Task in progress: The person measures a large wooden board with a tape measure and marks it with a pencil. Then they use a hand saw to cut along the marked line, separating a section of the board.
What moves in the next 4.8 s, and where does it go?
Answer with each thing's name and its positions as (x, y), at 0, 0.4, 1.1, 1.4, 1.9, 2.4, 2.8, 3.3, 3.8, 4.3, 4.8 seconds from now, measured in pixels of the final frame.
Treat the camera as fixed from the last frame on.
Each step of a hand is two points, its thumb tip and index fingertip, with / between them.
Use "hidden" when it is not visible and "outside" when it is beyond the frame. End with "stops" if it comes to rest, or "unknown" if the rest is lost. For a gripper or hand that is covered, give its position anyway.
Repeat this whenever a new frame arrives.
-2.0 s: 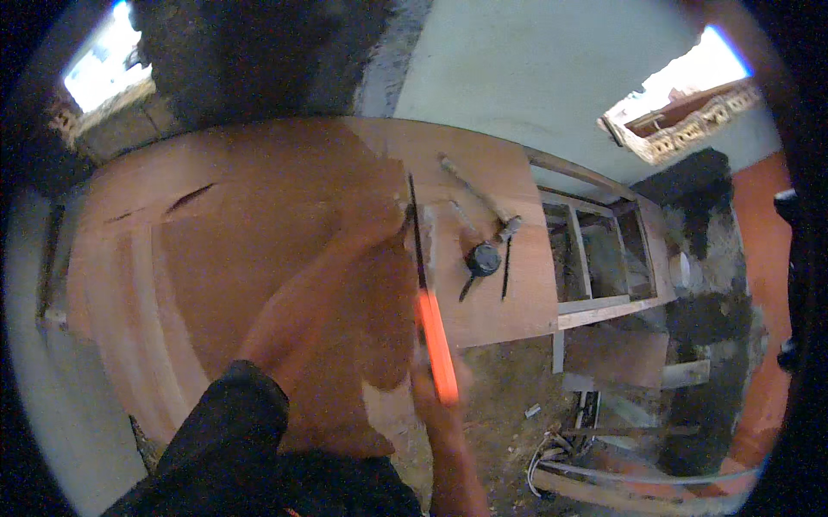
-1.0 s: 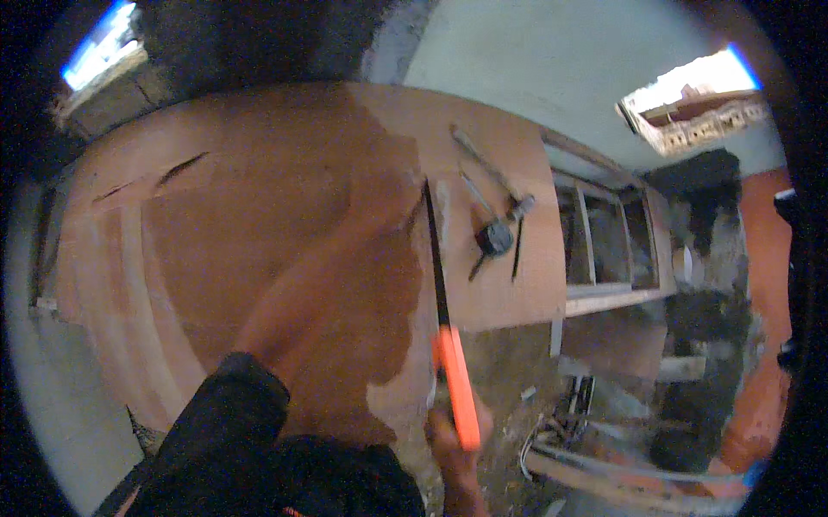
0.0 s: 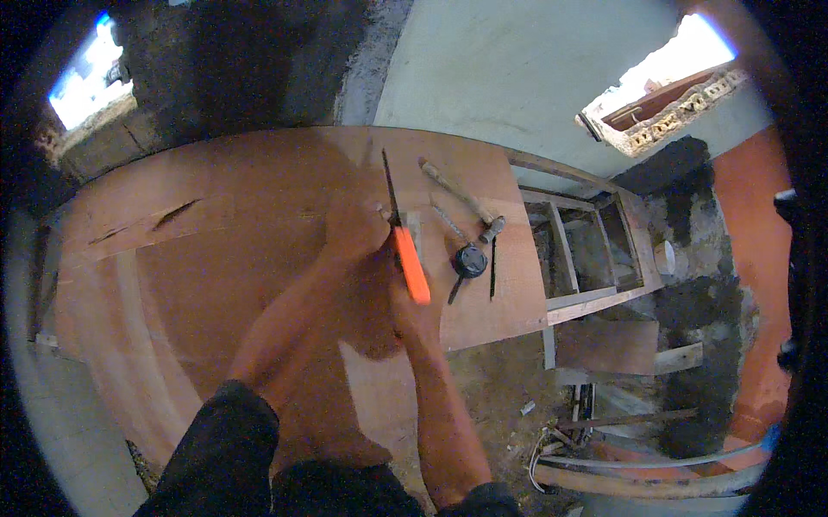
hand saw with orange handle: (402, 240) (421, 313) (414, 309) (403, 250) (400, 257) (407, 254) (401, 267) (405, 275) (406, 278) (537, 459) (570, 437)
brown plywood board: (278, 343) (278, 343) (278, 343) (278, 343) (278, 343) (278, 343) (278, 343) (278, 343) (275, 345) (288, 338) (311, 380)
left hand: (382, 211)/(372, 197) (389, 211)/(379, 203) (382, 214)/(366, 214) (380, 210)/(363, 210) (369, 214)/(351, 205) (379, 211)/(358, 209) (375, 211)/(359, 204) (382, 217)/(363, 211) (370, 211)/(356, 204) (373, 201)/(342, 193) unknown
right hand: (399, 294)/(405, 287) (409, 355)/(415, 348) (404, 361)/(413, 347) (389, 321)/(408, 290) (388, 318)/(404, 286) (395, 301)/(407, 274) (391, 316)/(399, 290) (395, 336)/(411, 301) (391, 331)/(407, 295) (503, 483)/(524, 475) (533, 473)/(551, 459)

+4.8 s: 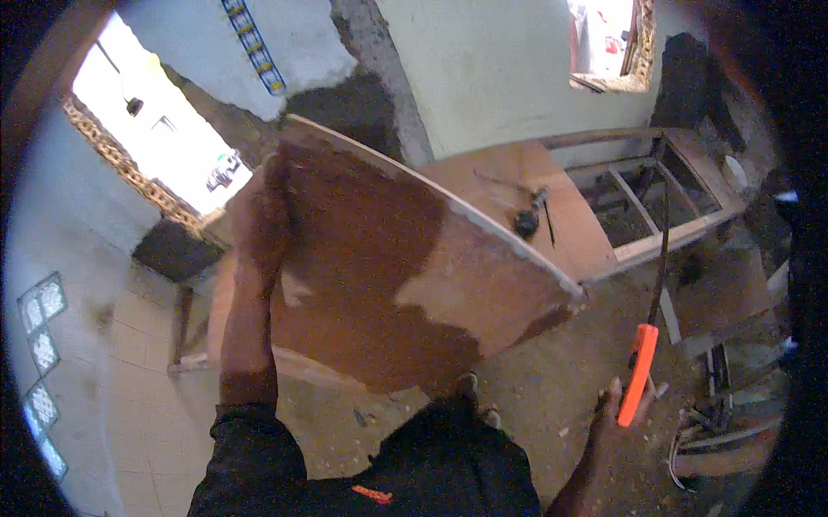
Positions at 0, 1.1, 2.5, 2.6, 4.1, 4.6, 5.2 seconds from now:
hand saw with orange handle: (646, 339) (572, 375) (383, 382) (384, 383) (378, 368) (382, 372) (390, 322)
brown plywood board: (395, 271) (483, 320) (436, 337) (436, 337) (445, 333) (440, 339) (441, 329)
left hand: (280, 162)/(288, 179) (382, 313)/(379, 309) (366, 301)/(369, 294) (366, 301)/(369, 296) (375, 309)/(373, 303) (361, 314)/(362, 298) (373, 315)/(371, 305)
right hand: (615, 384)/(637, 373) (549, 431)/(579, 411) (379, 419)/(390, 402) (380, 419)/(391, 401) (379, 409)/(386, 396) (383, 413)/(389, 396) (393, 385)/(398, 383)

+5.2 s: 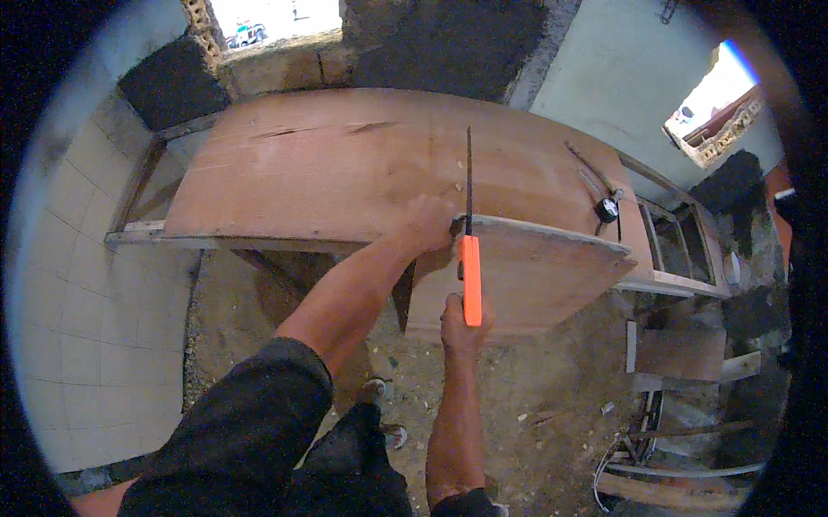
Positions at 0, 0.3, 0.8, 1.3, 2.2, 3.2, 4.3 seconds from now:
hand saw with orange handle: (470, 246) (464, 311) (470, 250) (468, 272) (468, 252) (466, 323) (463, 280)
right hand: (449, 324)/(453, 323) (451, 359)/(455, 359) (451, 325)/(452, 334) (451, 333)/(454, 337) (456, 320)/(460, 328) (456, 377)/(463, 377) (451, 335)/(462, 317)

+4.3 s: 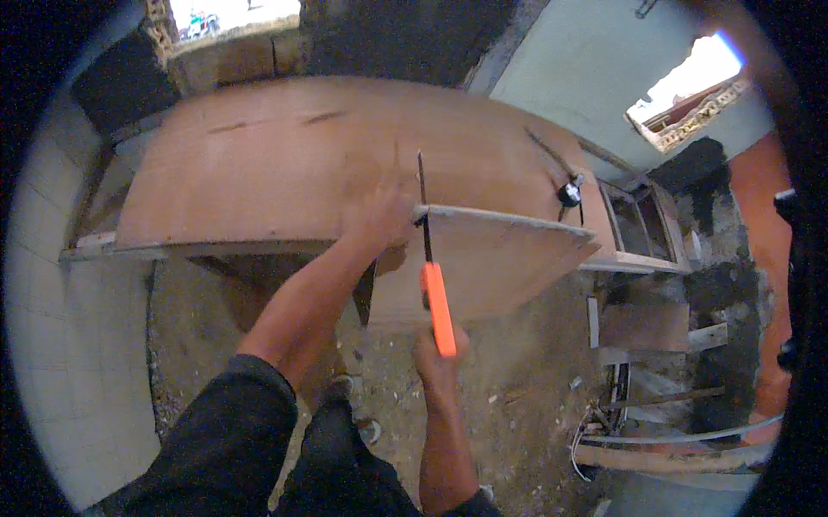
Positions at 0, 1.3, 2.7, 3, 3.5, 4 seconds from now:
hand saw with orange handle: (432, 274) (434, 267) (291, 190) (291, 190) (291, 190) hidden
brown plywood board: (479, 262) (483, 265) (468, 287) (480, 288) (547, 328) (592, 352)
left hand: (405, 224)/(401, 212) (417, 216)/(404, 188) (377, 318)/(378, 298) (384, 309)/(381, 301) (436, 366)/(461, 349) (517, 357)/(526, 352)
right hand: (422, 331)/(431, 311) (428, 321)/(434, 328) (337, 255)/(337, 223) (450, 374)/(465, 359) (536, 380)/(536, 379) (568, 386)/(543, 389)

